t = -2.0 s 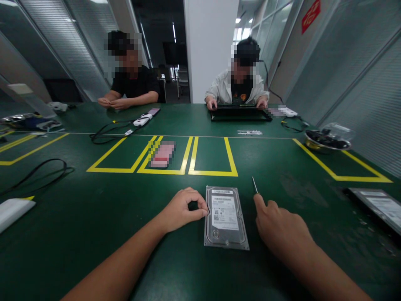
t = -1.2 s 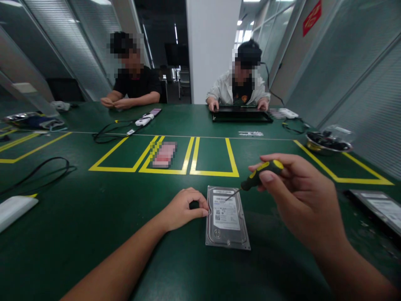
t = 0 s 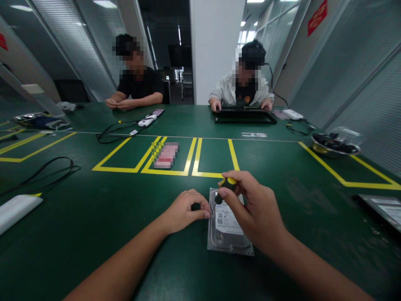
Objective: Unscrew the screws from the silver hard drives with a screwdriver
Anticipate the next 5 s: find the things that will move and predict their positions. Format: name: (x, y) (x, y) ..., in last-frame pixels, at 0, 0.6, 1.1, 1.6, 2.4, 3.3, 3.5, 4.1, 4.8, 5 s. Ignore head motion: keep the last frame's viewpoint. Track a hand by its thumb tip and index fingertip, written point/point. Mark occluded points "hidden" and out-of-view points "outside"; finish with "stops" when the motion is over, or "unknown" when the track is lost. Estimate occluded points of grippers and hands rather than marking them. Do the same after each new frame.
black and yellow screwdriver: (224, 191) (221, 191) (218, 194) stops
left hand: (213, 214)/(209, 215) (212, 221)/(212, 212) (212, 223)/(212, 209) stops
right hand: (223, 189)/(222, 179) (224, 190)/(217, 177) (222, 194)/(215, 181) (219, 197)/(212, 186) (220, 193)/(215, 181) (217, 194)/(209, 184) (219, 195)/(211, 182) (223, 195)/(209, 182) (219, 196)/(210, 184) (221, 195)/(211, 186)

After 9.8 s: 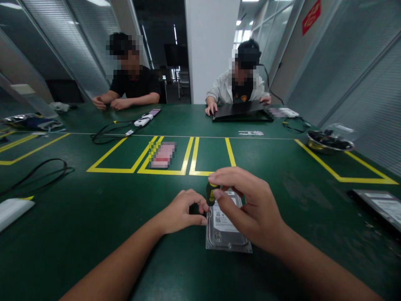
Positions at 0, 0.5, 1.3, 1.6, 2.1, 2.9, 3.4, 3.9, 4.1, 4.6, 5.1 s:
right hand: (215, 195)/(210, 185) (212, 197)/(212, 185) (216, 194)/(213, 182) (214, 195)/(215, 186) (218, 194)/(210, 182) (216, 195)/(208, 182) (214, 196)/(211, 183) (218, 194)/(211, 179) (215, 197)/(210, 184) (223, 192)/(209, 178) (218, 195)/(209, 182)

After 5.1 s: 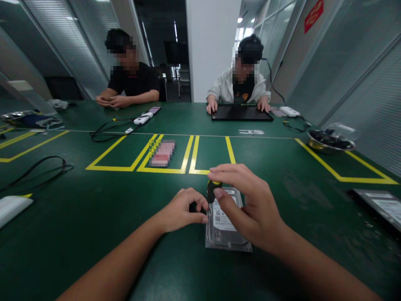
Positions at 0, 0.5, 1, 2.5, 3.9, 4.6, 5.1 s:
right hand: (219, 193)/(209, 181) (217, 195)/(210, 184) (217, 195)/(211, 185) (214, 199)/(219, 193) (213, 198)/(212, 185) (215, 198)/(211, 184) (221, 195)/(207, 182)

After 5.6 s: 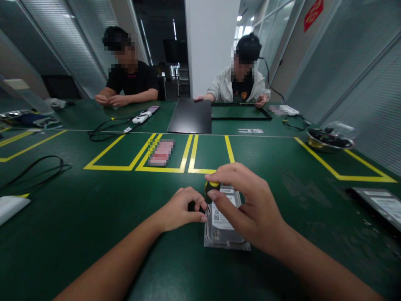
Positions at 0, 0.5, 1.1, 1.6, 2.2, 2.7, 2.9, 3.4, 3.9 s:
black and yellow screwdriver: (211, 190) (211, 189) (211, 190) (260, 175) (288, 177) (278, 187) (269, 188) (263, 189) (266, 202)
right hand: (215, 194)/(206, 180) (216, 193)/(205, 182) (212, 197)/(206, 182) (250, 181)/(266, 149) (277, 179)/(300, 184) (275, 197)/(282, 208) (269, 198)/(270, 203) (263, 200)/(264, 200) (287, 209)/(290, 213)

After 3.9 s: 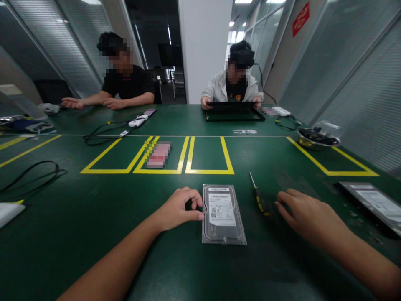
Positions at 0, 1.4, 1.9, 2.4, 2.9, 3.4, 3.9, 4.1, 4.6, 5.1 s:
small metal screw: hidden hidden hidden hidden hidden (216, 222) (217, 226) (217, 226) (213, 215) (207, 208)
left hand: (205, 217)/(200, 208) (206, 217)/(200, 208) (205, 217)/(201, 208) (205, 218)/(200, 207) (204, 207)/(199, 206) (217, 222)/(211, 219) (221, 226)/(217, 226) (221, 226)/(217, 227) (210, 215)/(215, 214) (203, 208)/(206, 207)

